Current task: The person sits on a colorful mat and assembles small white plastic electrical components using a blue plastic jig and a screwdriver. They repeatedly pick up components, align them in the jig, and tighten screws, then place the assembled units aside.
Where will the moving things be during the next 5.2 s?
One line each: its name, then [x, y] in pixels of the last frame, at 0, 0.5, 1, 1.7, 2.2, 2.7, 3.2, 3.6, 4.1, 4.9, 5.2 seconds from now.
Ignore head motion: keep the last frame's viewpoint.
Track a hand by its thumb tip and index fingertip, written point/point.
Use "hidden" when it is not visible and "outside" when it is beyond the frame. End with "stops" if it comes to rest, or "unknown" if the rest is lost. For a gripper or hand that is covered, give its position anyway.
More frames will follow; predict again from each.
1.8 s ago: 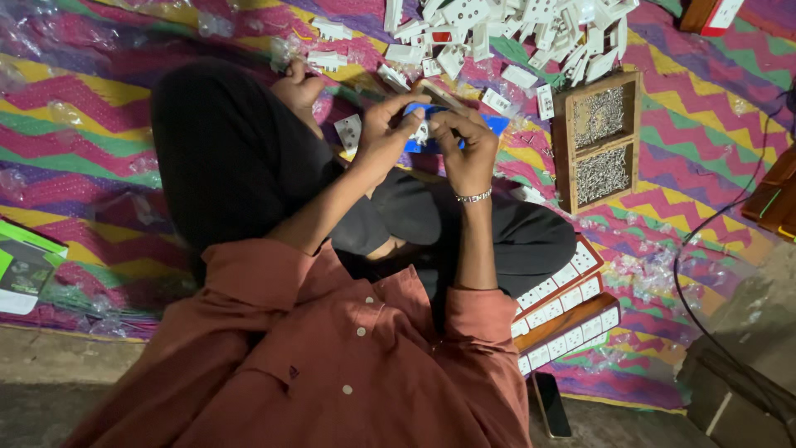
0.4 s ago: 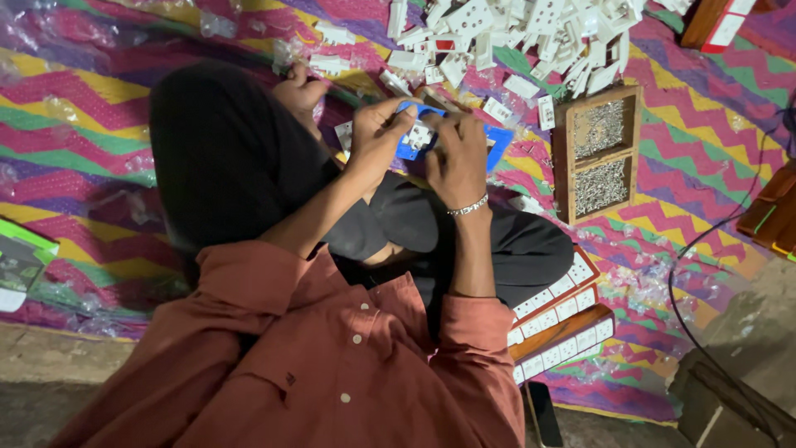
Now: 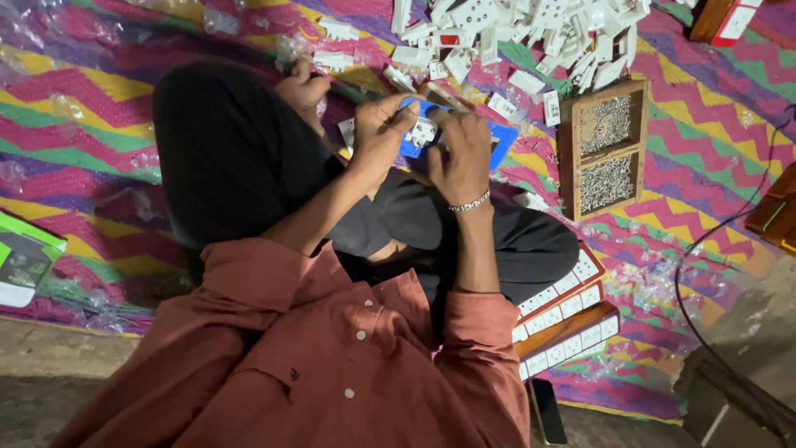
blue plastic switch plate: [459, 134] [457, 132] [460, 115] [461, 115] [459, 96] [432, 103] [446, 103] [450, 102] [446, 106] [441, 92] [437, 95]
white socket module: [422, 132] [422, 133] [436, 128] [437, 136] hidden hidden hidden hidden hidden [417, 128] [418, 128]
left hand: [417, 107]/[426, 104] [420, 109]/[429, 103] [428, 119]/[433, 105] [424, 132]/[435, 117] [439, 135]/[440, 126] [434, 151]/[444, 137] [423, 133]/[430, 115] [423, 134]/[431, 118] [426, 135]/[435, 118] [417, 127]/[431, 93] [409, 127]/[420, 99]
right hand: [438, 149]/[438, 119] [439, 144]/[438, 118] [442, 132]/[452, 128] [445, 134]/[450, 132] [451, 130]/[447, 133] [465, 124]/[461, 122] [438, 131]/[453, 108] [450, 124]/[453, 107] [446, 131]/[452, 113] [437, 131]/[447, 116] [429, 143]/[433, 139]

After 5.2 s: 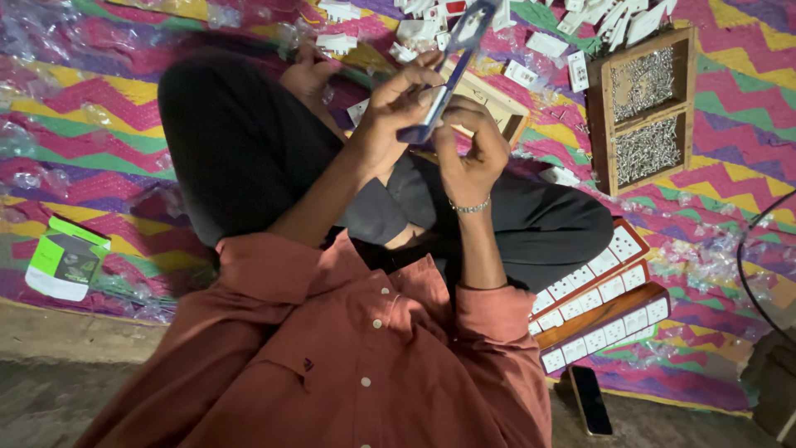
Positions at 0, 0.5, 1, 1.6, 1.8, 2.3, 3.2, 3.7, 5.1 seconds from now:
blue plastic switch plate: [450, 70] [441, 74] [430, 69] [419, 73] [419, 75] [423, 80] [438, 84] [431, 79] [427, 72]
white socket module: [432, 107] [429, 114] [422, 116] [411, 123] [411, 125] [413, 129] [421, 128] [418, 121] [417, 110]
left hand: [423, 107]/[433, 77] [419, 126]/[439, 68] [416, 128]/[434, 42] [401, 129]/[424, 47] [404, 132]/[428, 64] [406, 136]/[434, 58] [416, 134]/[440, 62] [413, 126]/[431, 54] [406, 115]/[430, 51]
right hand: [444, 122]/[447, 117] [435, 131]/[442, 129] [450, 123]/[465, 88] [427, 138]/[429, 106] [425, 138]/[428, 108] [421, 138]/[427, 112] [465, 120]/[448, 120] [436, 134]/[440, 124] [437, 122]/[436, 112]

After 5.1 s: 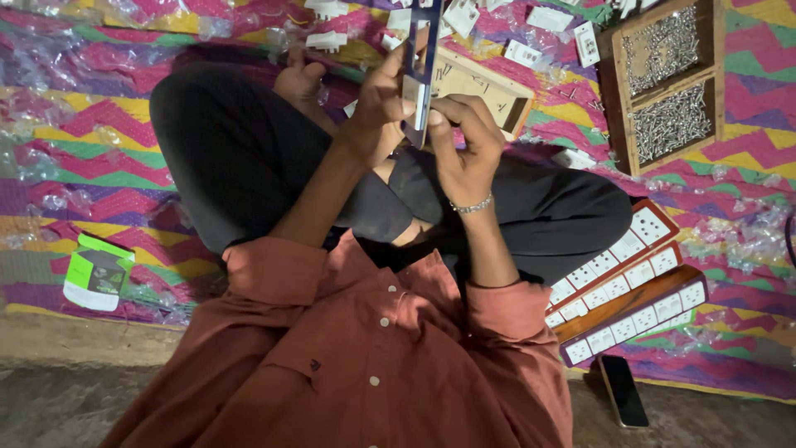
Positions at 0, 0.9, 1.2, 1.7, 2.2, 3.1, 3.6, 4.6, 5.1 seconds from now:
blue plastic switch plate: [423, 62] [402, 57] [403, 66] [421, 59] [432, 44] [430, 50] [432, 52] [428, 73] [416, 66]
white socket module: [415, 102] [402, 82] [401, 88] [417, 100] [429, 92] [424, 97] [426, 96] [418, 113] [409, 104]
left hand: [404, 108]/[426, 39] [395, 90]/[404, 28] [396, 98]/[402, 31] [415, 104]/[420, 40] [424, 93]/[430, 34] [416, 99]/[429, 39] [421, 98]/[433, 34] [413, 117]/[431, 43] [400, 109]/[424, 47]
right hand: [436, 113]/[435, 102] [583, 84]/[575, 84] [645, 77]/[654, 67] [630, 46]/[628, 43] [673, 30]/[675, 25] [440, 102]/[445, 98] [439, 103]/[446, 99] [443, 91]/[436, 89] [429, 97]/[425, 94]

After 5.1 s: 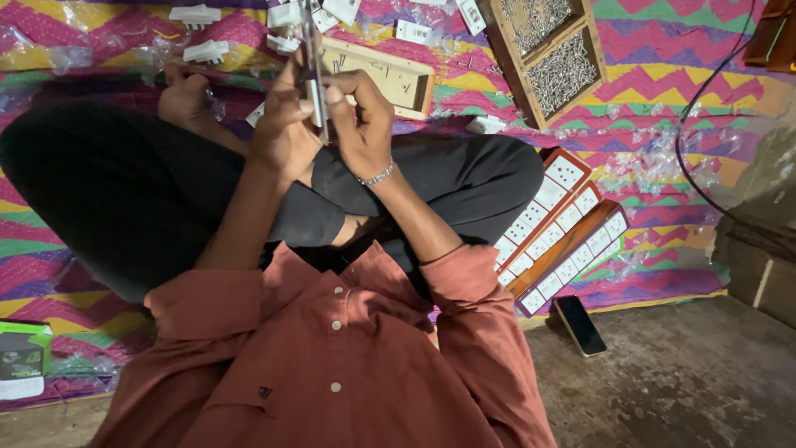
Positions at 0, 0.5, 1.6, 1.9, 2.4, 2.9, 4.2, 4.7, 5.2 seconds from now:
blue plastic switch plate: [312, 62] [310, 62] [333, 56] [329, 47] [325, 50] [323, 48] [306, 33] [314, 36] [307, 33]
white socket module: [315, 102] [314, 97] [337, 95] [332, 89] [328, 86] [324, 88] [308, 90] [314, 94] [309, 90]
left hand: [306, 109]/[317, 41] [301, 105]/[313, 42] [329, 98]/[333, 39] [333, 95]/[324, 31] [322, 91]/[320, 47] [325, 90]/[319, 42] [300, 84]/[307, 40] [309, 90]/[316, 44] [304, 91]/[310, 44]
right hand: [332, 91]/[328, 89] [335, 93]/[329, 92] [366, 86]/[364, 79] [357, 110]/[348, 87] [361, 99]/[356, 75] [344, 110]/[338, 83] [321, 99]/[318, 80] [332, 95]/[334, 92] [328, 94]/[325, 80]

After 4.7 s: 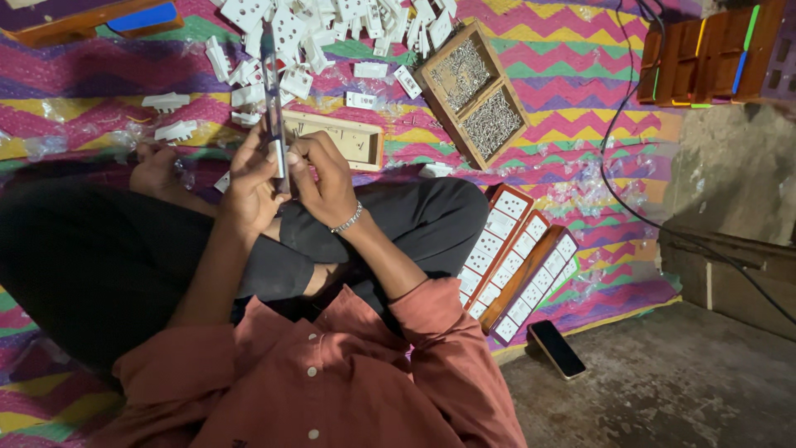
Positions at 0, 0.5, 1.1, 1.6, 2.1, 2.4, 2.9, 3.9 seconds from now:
blue plastic switch plate: [274, 109] [267, 107] [276, 111] [285, 98] [262, 97] [241, 84] [271, 51] [251, 68]
white socket module: [277, 158] [272, 155] [280, 158] [264, 156] [236, 140] [220, 126] [226, 90] [220, 90]
left hand: [272, 155]/[277, 116] [267, 156]/[271, 117] [277, 159]/[277, 113] [302, 164]/[231, 86] [251, 154]/[215, 90] [263, 128]/[168, 78] [253, 111]/[188, 38] [245, 107]/[192, 58]
right hand: [294, 158]/[296, 155] [290, 156]/[286, 145] [294, 146]/[293, 156] [328, 141]/[324, 136] [336, 136]/[333, 121] [336, 139]/[334, 128] [303, 81]/[314, 55] [333, 57]/[340, 25]

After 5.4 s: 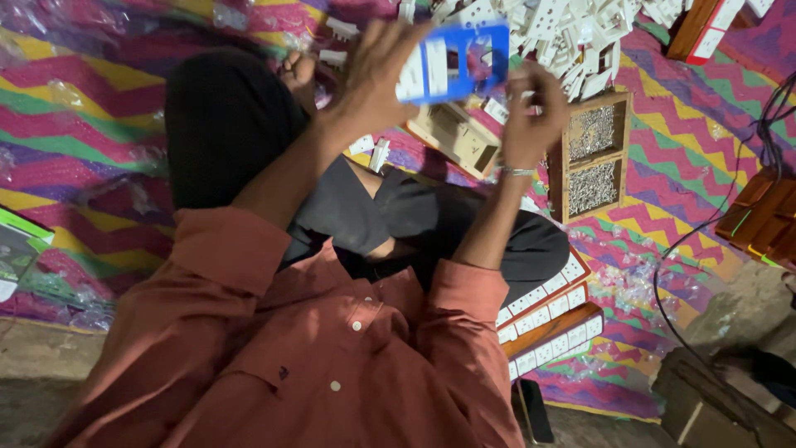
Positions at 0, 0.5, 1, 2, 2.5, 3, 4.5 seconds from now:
blue plastic switch plate: [450, 62] [433, 58] [414, 54] [457, 122] [444, 140] [451, 124] [486, 138]
white socket module: [409, 75] [399, 65] [389, 55] [419, 123] [421, 140] [424, 135] hidden
white switch module: [437, 67] [428, 56] [419, 44] [441, 124] [439, 143] [445, 130] [460, 139]
right hand: [520, 73]/[526, 65] [497, 117]/[499, 110] [458, 131]/[460, 137] [482, 121]/[480, 122] [441, 123]/[452, 118] [451, 115]/[461, 120] [460, 142]/[471, 137]

